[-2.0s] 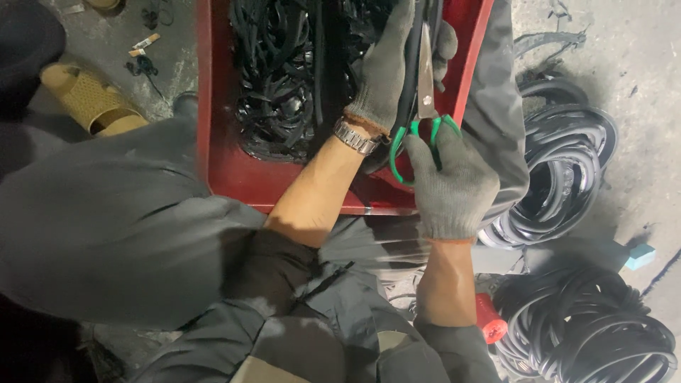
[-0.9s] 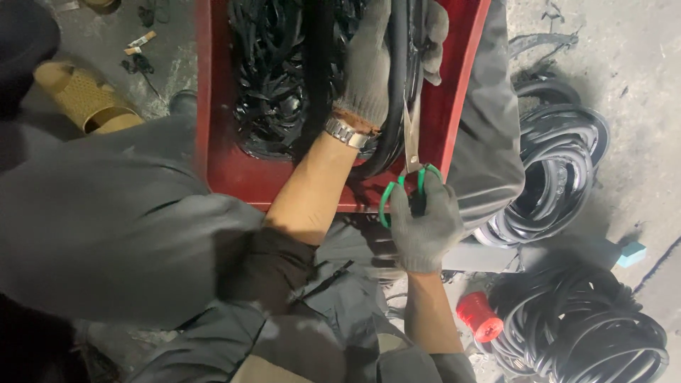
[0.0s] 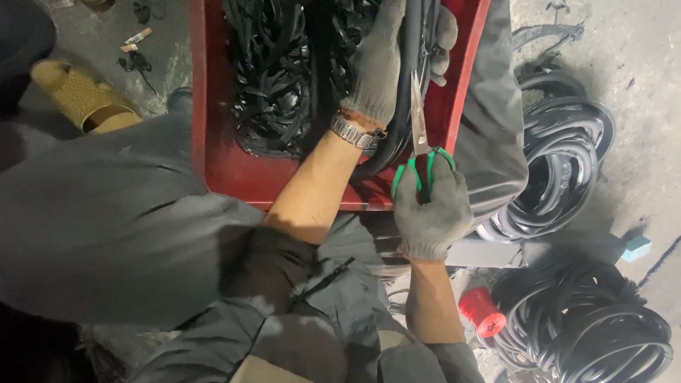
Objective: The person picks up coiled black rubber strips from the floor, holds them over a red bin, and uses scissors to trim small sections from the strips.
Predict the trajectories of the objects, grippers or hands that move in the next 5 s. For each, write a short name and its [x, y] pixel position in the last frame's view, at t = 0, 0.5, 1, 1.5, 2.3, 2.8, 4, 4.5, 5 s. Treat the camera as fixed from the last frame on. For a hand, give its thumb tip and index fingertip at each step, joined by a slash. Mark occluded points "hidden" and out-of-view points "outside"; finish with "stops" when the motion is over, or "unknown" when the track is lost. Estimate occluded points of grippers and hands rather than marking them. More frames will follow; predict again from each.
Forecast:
green-handled scissors: [420, 144] [423, 140] [426, 128] [429, 143] [426, 134] [427, 120] [445, 71] [448, 52] [468, 81]
coiled black rubber strip: [410, 66] [411, 67] [412, 66] [415, 68] [413, 67] [411, 67] [417, 63] [415, 61] [396, 69]
left hand: outside/[441, 28] outside/[440, 29] outside/[445, 33] outside/[444, 37] outside/[441, 33] outside/[444, 38] [406, 6]/[443, 16] [401, 12]/[427, 26] outside/[431, 7]
right hand: [409, 165]/[438, 151] [407, 165]/[436, 150] [408, 152]/[440, 137] [418, 168]/[443, 153] [411, 157]/[438, 142] [411, 143]/[441, 130] [428, 104]/[465, 77] [437, 87]/[466, 66] [488, 96]/[455, 96]

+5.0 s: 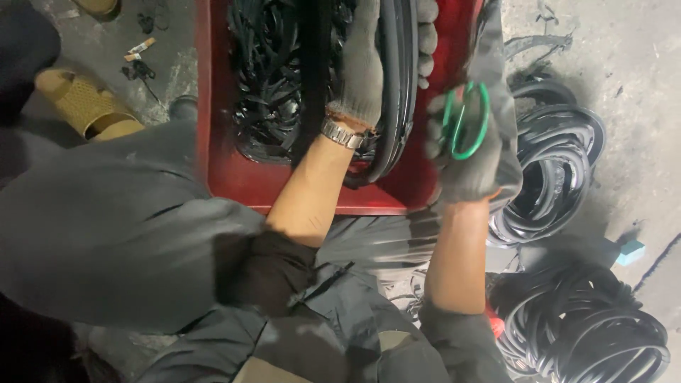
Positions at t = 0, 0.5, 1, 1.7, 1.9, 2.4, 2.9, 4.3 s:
green-handled scissors: [467, 85] [438, 134] [455, 105] [441, 141] [436, 158] [410, 171] [413, 164] [415, 153]
coiled black rubber strip: [398, 72] [393, 74] [395, 72] [402, 54] [426, 55] [408, 73] stops
left hand: outside/[432, 13] outside/[409, 11] outside/[413, 14] outside/[430, 4] outside/[454, 33] outside/[444, 16] [396, 0]/[438, 38] [405, 8]/[435, 48]
right hand: [487, 99]/[455, 99] [403, 147]/[416, 146] [433, 126]/[448, 125] [424, 166]/[439, 151] [418, 187]/[431, 168] [397, 201]/[413, 176] [400, 189]/[418, 172] [400, 175]/[421, 158]

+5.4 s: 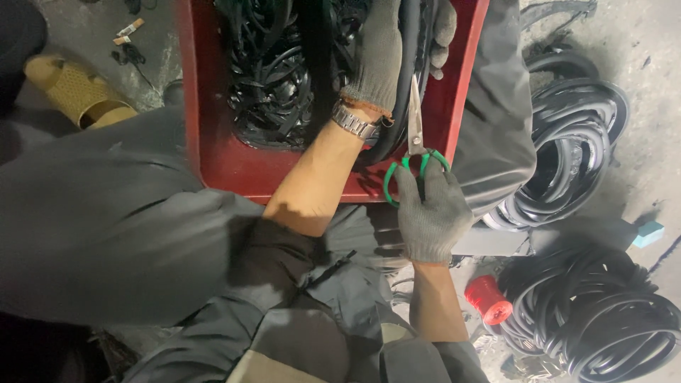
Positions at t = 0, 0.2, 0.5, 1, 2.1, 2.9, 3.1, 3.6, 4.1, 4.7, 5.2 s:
green-handled scissors: [416, 145] [417, 142] [418, 135] [424, 121] [422, 137] [420, 138] [419, 135] [420, 127] [422, 119] [432, 104] [439, 143]
left hand: outside/[439, 26] outside/[438, 19] outside/[441, 24] outside/[445, 24] outside outside/[437, 28] outside/[432, 22] outside/[434, 23] outside/[441, 15] outside/[448, 14] outside
right hand: [399, 168]/[422, 153] [399, 165]/[424, 150] [403, 161]/[425, 146] [408, 148]/[434, 134] [408, 161]/[429, 147] [403, 164]/[426, 149] [401, 161]/[423, 145] [404, 154]/[431, 137] [406, 146]/[431, 130] [417, 137]/[437, 123] [430, 163]/[410, 162]

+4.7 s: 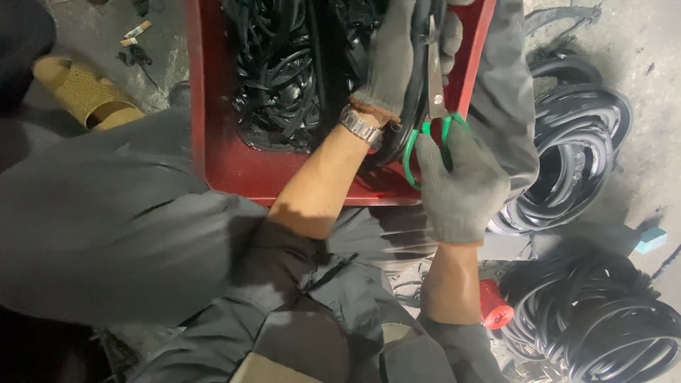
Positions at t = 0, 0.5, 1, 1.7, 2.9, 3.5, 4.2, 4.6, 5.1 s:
green-handled scissors: [437, 107] [444, 146] [492, 163] [429, 162] [431, 155] [413, 157] [412, 151] [413, 145] [416, 136]
coiled black rubber strip: [420, 60] [413, 62] [429, 58] [413, 55] [410, 60] [404, 59] stops
left hand: outside/[455, 19] outside outside outside outside/[430, 12] outside/[422, 9] outside/[424, 9] outside/[427, 6] outside/[430, 7]
right hand: [422, 140]/[442, 126] [435, 166]/[415, 165] [485, 183]/[460, 175] [422, 183]/[414, 178] [426, 177]/[431, 173] [400, 184]/[423, 168] [396, 173]/[422, 156] [400, 168]/[426, 154] [402, 164]/[429, 147]

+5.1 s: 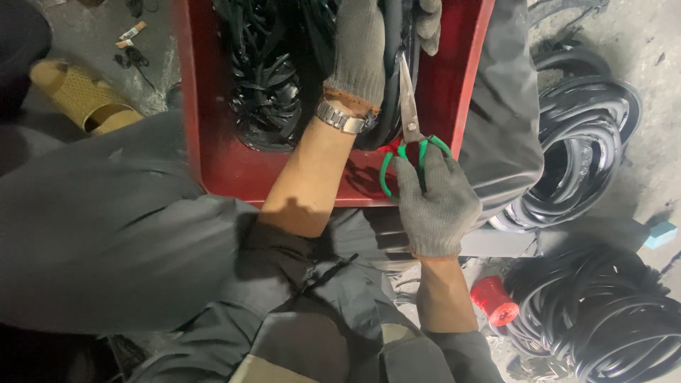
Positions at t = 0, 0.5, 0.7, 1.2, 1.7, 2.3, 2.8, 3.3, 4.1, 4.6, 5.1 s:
green-handled scissors: [412, 131] [413, 125] [418, 114] [406, 148] [413, 154] [415, 152] [430, 141] [437, 152] [413, 137] [453, 141] [420, 141]
coiled black rubber strip: [396, 51] [395, 50] [397, 49] [402, 50] [407, 51] [410, 52] [409, 51] stops
left hand: outside outside outside outside outside outside/[411, 6] outside outside outside outside outside
right hand: [398, 160]/[426, 142] [398, 152]/[422, 139] [401, 143]/[428, 124] [408, 174]/[418, 157] [413, 180]/[417, 163] [415, 171]/[394, 173] [424, 169]/[436, 159] [433, 179]/[446, 163] [400, 160]/[429, 145] [437, 163]/[455, 148] [409, 169]/[432, 149]

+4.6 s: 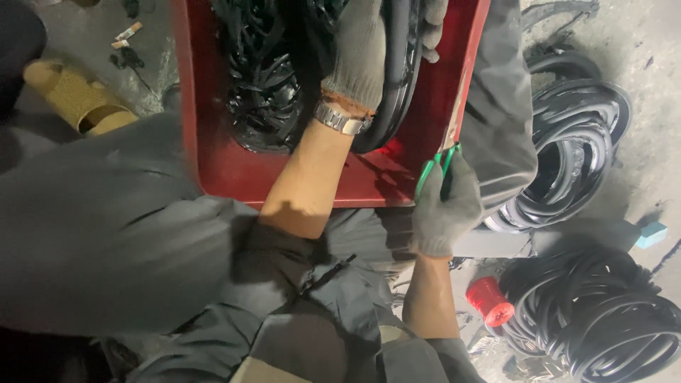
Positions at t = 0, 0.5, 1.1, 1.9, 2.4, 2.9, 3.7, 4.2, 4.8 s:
green-handled scissors: [450, 141] [418, 142] [419, 131] [420, 117] [426, 110] [415, 125] [420, 114] [422, 116] [424, 118]
left hand: outside outside outside outside outside outside outside outside/[425, 7] outside/[423, 9]
right hand: [435, 164]/[452, 149] [406, 170]/[429, 150] [403, 156]/[434, 140] [404, 143]/[435, 126] [411, 137]/[440, 120] [401, 152]/[423, 136] [404, 142]/[429, 126] [405, 141]/[439, 122] [411, 142]/[436, 126]

